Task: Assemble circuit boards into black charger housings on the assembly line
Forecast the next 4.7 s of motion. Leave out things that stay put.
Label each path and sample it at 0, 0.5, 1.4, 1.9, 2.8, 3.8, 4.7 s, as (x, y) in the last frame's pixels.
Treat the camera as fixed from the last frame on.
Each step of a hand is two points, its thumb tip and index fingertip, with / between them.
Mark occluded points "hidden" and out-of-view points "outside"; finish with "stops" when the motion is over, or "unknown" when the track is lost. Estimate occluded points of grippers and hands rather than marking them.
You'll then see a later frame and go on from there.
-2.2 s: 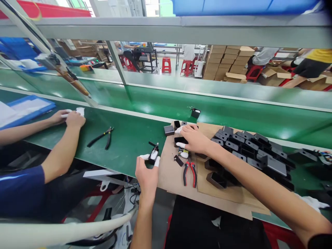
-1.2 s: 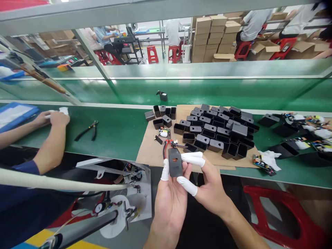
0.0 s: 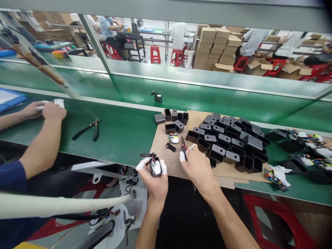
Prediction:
black charger housing with fitted circuit board: (156, 167) (197, 199) (217, 189) (216, 192) (214, 190) (216, 181) (211, 183)
red-handled needle-nose pliers: (185, 149) (218, 176) (275, 206) (253, 209) (248, 199) (242, 190) (240, 192)
left hand: (162, 160)/(151, 159) (216, 195)/(200, 184) (227, 192)/(221, 180) (216, 187)/(221, 178) (207, 185)/(217, 178) (208, 173)/(210, 176) (202, 176)/(206, 178)
right hand: (185, 152)/(187, 158) (229, 201)/(223, 211) (273, 219)/(265, 213) (261, 220)/(263, 224) (249, 207)/(250, 200) (239, 190)/(249, 197) (240, 194)/(248, 199)

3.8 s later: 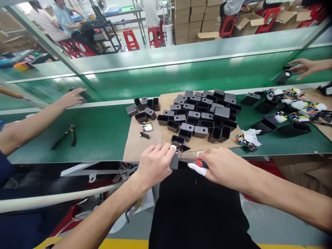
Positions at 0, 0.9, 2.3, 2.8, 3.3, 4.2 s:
black charger housing with fitted circuit board: (174, 160) (170, 163) (145, 184) (115, 195) (99, 206) (153, 187)
red-handled needle-nose pliers: (197, 163) (194, 165) (205, 168) (152, 156) (126, 144) (127, 142)
left hand: (166, 155)/(169, 157) (161, 159)/(165, 159) (162, 183)/(143, 183) (136, 208)/(134, 186) (115, 215)/(119, 196) (169, 191)/(157, 181)
right hand: (196, 164)/(206, 167) (197, 166)/(204, 169) (200, 176)/(214, 183) (151, 162)/(158, 168) (128, 147)/(130, 145) (157, 199)/(154, 189)

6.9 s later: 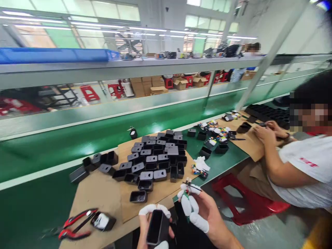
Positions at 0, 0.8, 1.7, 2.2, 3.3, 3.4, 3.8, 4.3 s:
green circuit board with white paste and wired black cover: (188, 203) (168, 232) (165, 248) outside outside outside outside (148, 238)
black charger housing: (158, 228) (135, 246) outside outside outside outside outside outside
left hand: (165, 220)/(164, 215) outside/(124, 228) outside/(139, 241) outside/(145, 241) outside/(144, 237) outside/(145, 238) outside/(147, 236) (135, 246)/(145, 223)
right hand: (191, 218)/(186, 188) outside/(170, 208) outside/(161, 216) outside/(152, 248) outside outside outside outside/(146, 232)

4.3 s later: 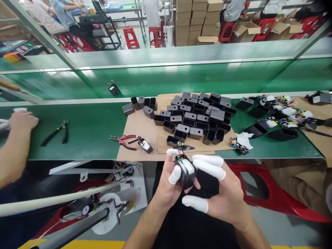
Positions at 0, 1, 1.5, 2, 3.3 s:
black charger housing: (186, 174) (181, 160) (173, 166) (167, 150) (160, 144)
left hand: (179, 165)/(183, 155) (172, 155)/(173, 154) (170, 158)/(166, 156) (148, 159)/(149, 155) (149, 168)/(148, 166)
right hand: (184, 196)/(195, 160) (190, 159)/(187, 155) (181, 171)/(186, 154) (168, 161)/(172, 149) (162, 155)/(157, 147)

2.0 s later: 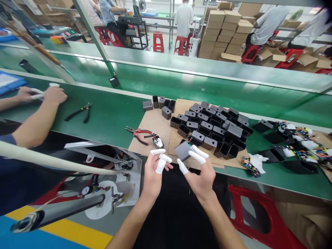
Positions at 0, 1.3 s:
black charger housing: (183, 151) (176, 144)
left hand: (166, 154)/(165, 152) (159, 164)/(158, 162)
right hand: (181, 162)/(189, 151) (175, 155)/(173, 146)

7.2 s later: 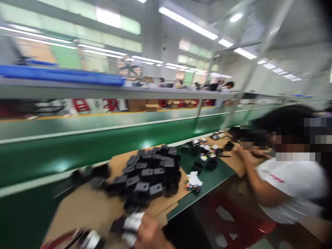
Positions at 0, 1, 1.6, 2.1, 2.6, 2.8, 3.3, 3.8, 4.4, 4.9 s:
black charger housing: (121, 225) (116, 241) outside (115, 153) (106, 169) stops
left hand: (170, 208)/(169, 198) outside outside unknown
right hand: (123, 239)/(124, 222) (128, 239)/(127, 231) (137, 224)/(147, 193) (125, 145)/(128, 142) (138, 145)/(142, 135) (151, 150)/(155, 138) (179, 169)/(181, 153) (177, 173)/(179, 158) (175, 176)/(177, 160) (176, 177)/(176, 162)

